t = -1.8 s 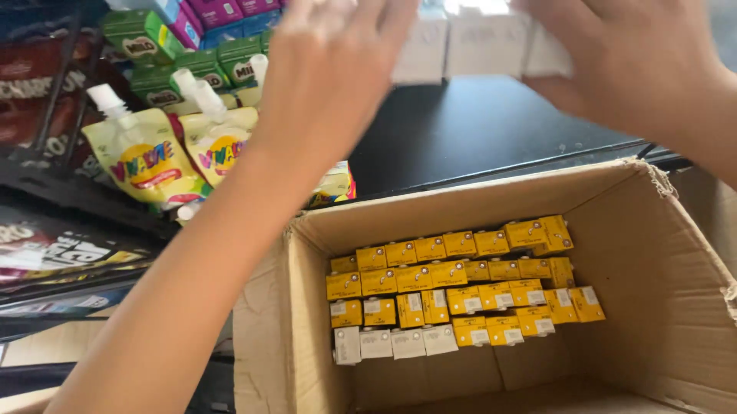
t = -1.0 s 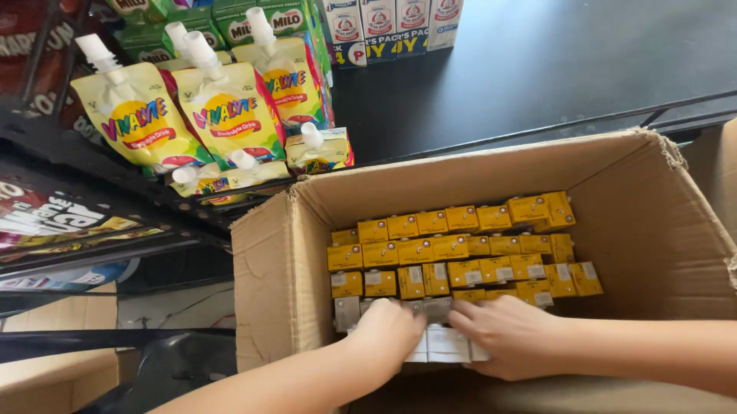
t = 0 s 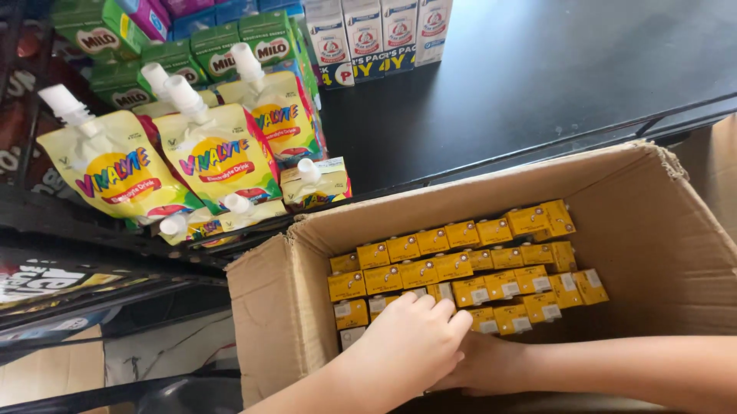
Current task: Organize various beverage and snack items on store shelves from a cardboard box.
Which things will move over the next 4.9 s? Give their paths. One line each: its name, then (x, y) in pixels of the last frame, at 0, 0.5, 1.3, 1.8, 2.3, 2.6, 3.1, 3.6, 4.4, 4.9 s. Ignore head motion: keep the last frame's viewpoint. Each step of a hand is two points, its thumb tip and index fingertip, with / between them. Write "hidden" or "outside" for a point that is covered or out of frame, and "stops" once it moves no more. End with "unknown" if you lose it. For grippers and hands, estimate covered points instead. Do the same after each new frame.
single white Bear Brand milk carton: (329, 46) (329, 46) hidden hidden hidden (407, 184) (418, 398) hidden hidden (396, 248)
single white Bear Brand milk carton: (433, 29) (433, 29) (433, 29) (434, 54) (446, 81) (504, 157) (489, 332) (459, 270) (438, 246) (438, 246)
left hand: (460, 360)/(450, 334) (424, 225)/(429, 213) (336, 65)/(342, 25) (326, 53)/(322, 28) (391, 92)/(396, 79) (405, 228)/(414, 216) (405, 393)/(404, 380) (396, 287)/(405, 271) (425, 204)/(437, 174) (380, 55)/(378, 1)
right hand: (470, 410)/(432, 408) (455, 359)/(455, 339) unknown

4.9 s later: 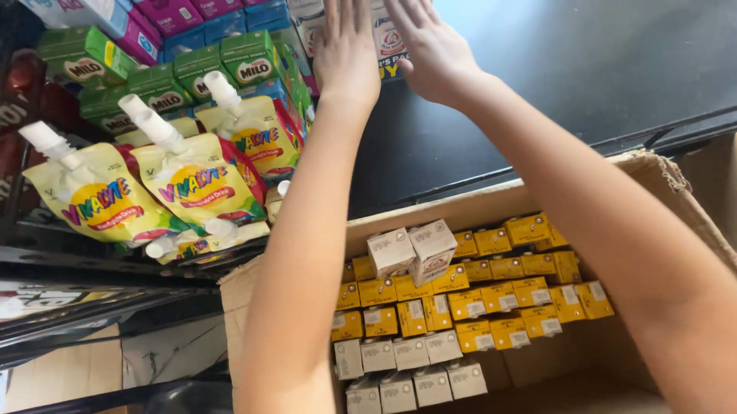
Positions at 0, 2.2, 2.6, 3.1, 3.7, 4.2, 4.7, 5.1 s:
white Bear Brand milk four-pack: (340, 32) (370, 33) outside (520, 345) outside outside outside outside
left hand: (363, 53)/outside (333, 25)/(334, 5) outside (410, 369)/(404, 277) outside/(387, 393) outside (427, 401)/(417, 379) (433, 413)/(422, 389)
right hand: (403, 62)/outside (404, 24)/(387, 2) (445, 6)/outside (602, 338)/(566, 232) outside/(450, 370) outside outside/(533, 413) outside

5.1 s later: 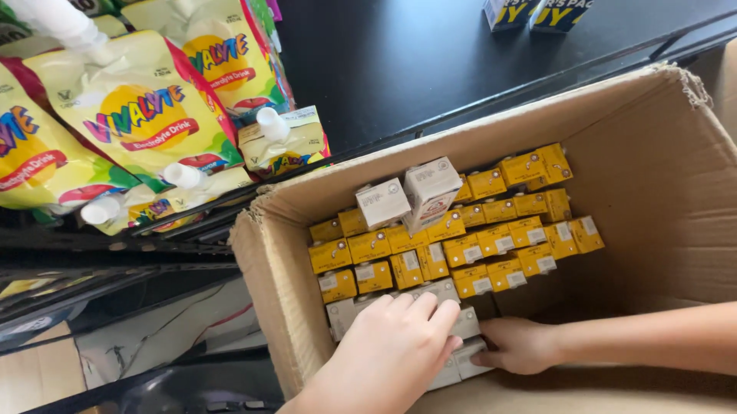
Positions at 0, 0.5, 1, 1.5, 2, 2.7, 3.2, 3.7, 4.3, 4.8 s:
single white Bear Brand milk carton: (382, 204) (382, 204) (389, 220) (447, 253) (525, 330) (496, 308) (498, 303) hidden hidden hidden
single white Bear Brand milk carton: (431, 193) (431, 193) (431, 205) (522, 252) (571, 307) (540, 316) (521, 305) (531, 302) (547, 298) (543, 303)
pair of Bear Brand milk cartons: (537, 14) (537, 14) (537, 14) (537, 14) (537, 14) (537, 14) (537, 14) (537, 14) (537, 14) outside
white Bear Brand milk four-pack: (455, 366) (443, 377) stops
left hand: (454, 347)/(442, 325) (433, 295)/(431, 256) (382, 250)/(392, 213) (479, 289)/(458, 251) (528, 367)/(536, 315) (498, 325)/(494, 285) (489, 325)/(484, 312) (499, 328)/(521, 321) (504, 328)/(534, 317) (500, 320)/(534, 326)
right hand: (475, 363)/(486, 346) (490, 294)/(496, 274) (472, 230)/(461, 196) (570, 284)/(527, 232) (627, 333)/(556, 278) (569, 315)/(534, 298) (540, 300)/(546, 300) (543, 298)/(546, 299) (561, 170)/(581, 162) outside

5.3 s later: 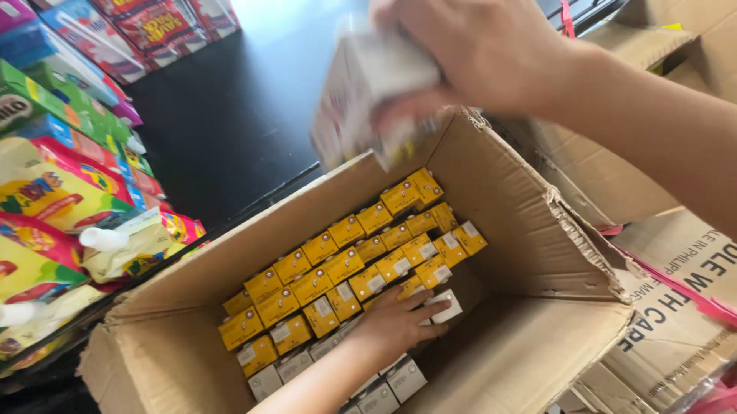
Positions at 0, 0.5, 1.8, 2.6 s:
single white Bear Brand milk carton: (443, 306) (441, 297) (426, 289) (442, 293)
pair of Bear Brand milk cartons: (374, 92) (474, 271) (483, 271) (483, 271)
left hand: (412, 336)/(441, 330) (417, 334)/(446, 323) (423, 331)/(441, 312) (442, 342)/(447, 327)
right hand: (397, 167)/(399, 69) (487, 299)/(458, 262) (501, 319)/(493, 299) (456, 334)/(455, 327)

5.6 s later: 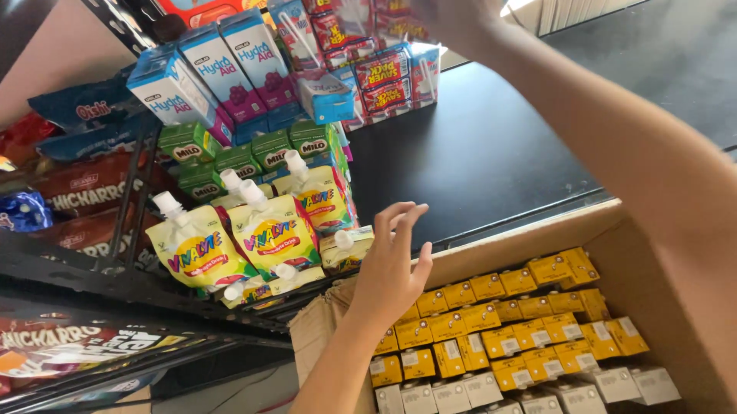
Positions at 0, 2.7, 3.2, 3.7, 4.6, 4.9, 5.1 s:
Dutch Mill strawberry saver pack: (397, 17) (703, 404) (641, 390) (634, 408) (629, 396) outside outside
Dutch Mill strawberry saver pack: (334, 29) (438, 247) (434, 246) (443, 251) (437, 262) (442, 265) (446, 267)
left hand: (428, 246)/(421, 207) (412, 247)/(370, 200) (418, 248)/(373, 199) (425, 247)/(379, 199) (422, 256)/(376, 202) (423, 259)/(377, 205) (429, 262)/(383, 203)
right hand: (414, 8)/(422, 1) outside outside/(617, 371) outside/(640, 411) outside/(627, 397) outside/(634, 406) (664, 412)/(637, 384)

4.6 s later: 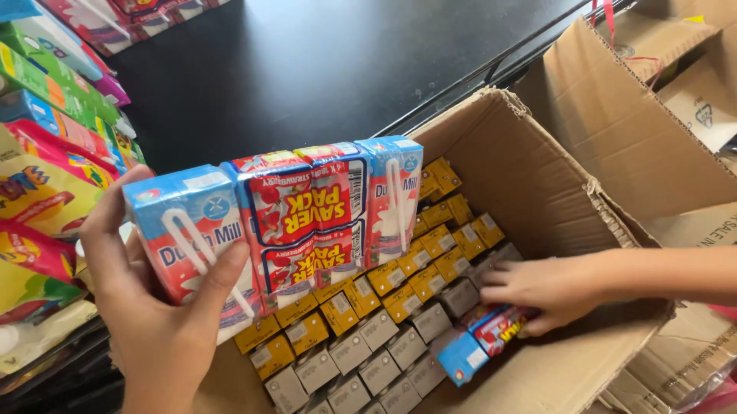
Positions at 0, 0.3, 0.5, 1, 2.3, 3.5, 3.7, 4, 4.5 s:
Dutch Mill strawberry saver pack: (288, 228) (293, 231) (298, 233) (318, 237) (282, 270) stops
Dutch Mill strawberry saver pack: (150, 16) (150, 16) (150, 16) (150, 16) (150, 16) (150, 16) (150, 16) (150, 16) outside
left hand: (239, 244)/(133, 175) (243, 246)/(139, 178) (252, 249)/(147, 174) (282, 255)/(187, 171) (277, 292)/(293, 250) outside unknown
right hand: (527, 335)/(490, 304) (524, 341)/(495, 305) (514, 297)/(494, 280) (487, 312)/(485, 294) (322, 283)/(316, 266) outside outside (267, 3)/outside (277, 26)/outside

